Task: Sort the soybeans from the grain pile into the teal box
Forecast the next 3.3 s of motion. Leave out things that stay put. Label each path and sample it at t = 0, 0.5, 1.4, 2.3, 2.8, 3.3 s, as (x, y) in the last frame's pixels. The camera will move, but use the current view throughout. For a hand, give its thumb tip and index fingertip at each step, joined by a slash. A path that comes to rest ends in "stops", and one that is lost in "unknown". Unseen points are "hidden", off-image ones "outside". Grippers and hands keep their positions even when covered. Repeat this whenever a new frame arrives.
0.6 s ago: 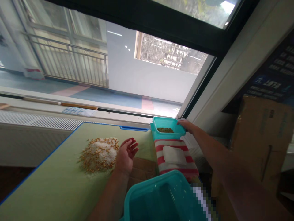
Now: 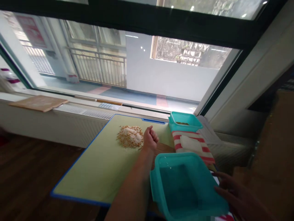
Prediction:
teal plastic box: (187, 185) (187, 181) (77, 204) (47, 197) (34, 193) (60, 193)
brown cardboard sheet: (163, 150) (163, 150) (163, 150) (166, 153) stops
left hand: (152, 127)/(150, 136) (129, 108)/(128, 122) outside unknown
right hand: (211, 184)/(209, 176) outside/(219, 214) outside unknown

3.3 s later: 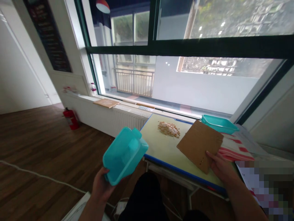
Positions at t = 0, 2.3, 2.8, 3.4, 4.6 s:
teal plastic box: (125, 155) (105, 131) (119, 141) (128, 145) (133, 137)
brown cardboard sheet: (200, 145) (129, 144) (161, 117) (161, 120) (160, 126)
left hand: (112, 168)/(113, 157) (99, 133)/(99, 133) (112, 131)/(111, 133) (124, 135)/(123, 136) (129, 130)/(128, 131)
right hand: (206, 152)/(206, 145) (145, 135)/(142, 130) (167, 113)/(163, 112) (169, 116)/(164, 116) (169, 121)/(163, 121)

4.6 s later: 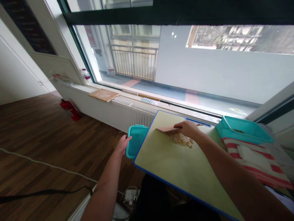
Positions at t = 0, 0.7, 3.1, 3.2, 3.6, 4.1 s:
teal plastic box: (137, 142) (134, 150) (133, 155) stops
brown cardboard sheet: (169, 131) (168, 134) hidden (213, 197) (193, 187) (176, 182)
left hand: (132, 137)/(131, 137) (129, 144)/(128, 144) (128, 148)/(128, 146) (128, 148)/(128, 146) (129, 146)/(128, 144) (129, 146)/(129, 144)

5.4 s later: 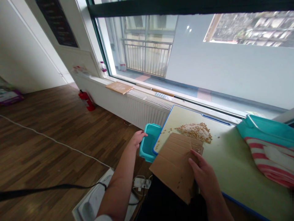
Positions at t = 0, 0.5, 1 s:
brown cardboard sheet: (177, 166) (170, 164) (164, 163)
right hand: (189, 158)/(190, 151) (182, 161)/(185, 153) (176, 160)/(180, 153)

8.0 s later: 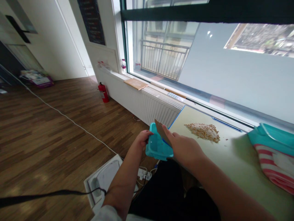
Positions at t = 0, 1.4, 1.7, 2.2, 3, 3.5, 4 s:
teal plastic box: (158, 144) (159, 144) (159, 144) (161, 145) (161, 146) (156, 149) (148, 139)
brown cardboard sheet: (163, 133) (169, 136) (169, 140) (172, 141) (169, 140) (202, 165) outside
left hand: (154, 134)/(153, 133) (153, 136)/(151, 135) (154, 137)/(151, 136) (156, 137)/(153, 136) (156, 138)/(153, 136) (148, 142)/(147, 140) (142, 138)/(138, 137)
right hand: (174, 141)/(163, 125) (182, 148)/(170, 130) (184, 152)/(170, 133) (187, 153)/(173, 135) (185, 153)/(171, 135) (215, 163)/(214, 141) outside

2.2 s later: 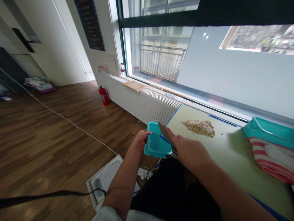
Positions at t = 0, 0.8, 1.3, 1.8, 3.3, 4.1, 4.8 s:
teal plastic box: (158, 141) (158, 141) (153, 144) (145, 135) (148, 145) (159, 142) (159, 142)
brown cardboard sheet: (165, 134) (163, 133) (192, 153) (281, 169) hidden (238, 162) (215, 115)
left hand: (153, 133)/(150, 133) (153, 134)/(151, 133) (146, 138)/(144, 137) (139, 134)/(135, 133) (140, 143)/(137, 142) (154, 142)/(150, 139) (153, 140)/(151, 138)
right hand: (179, 144)/(167, 128) (178, 144)/(165, 128) (203, 151)/(203, 132) outside unknown

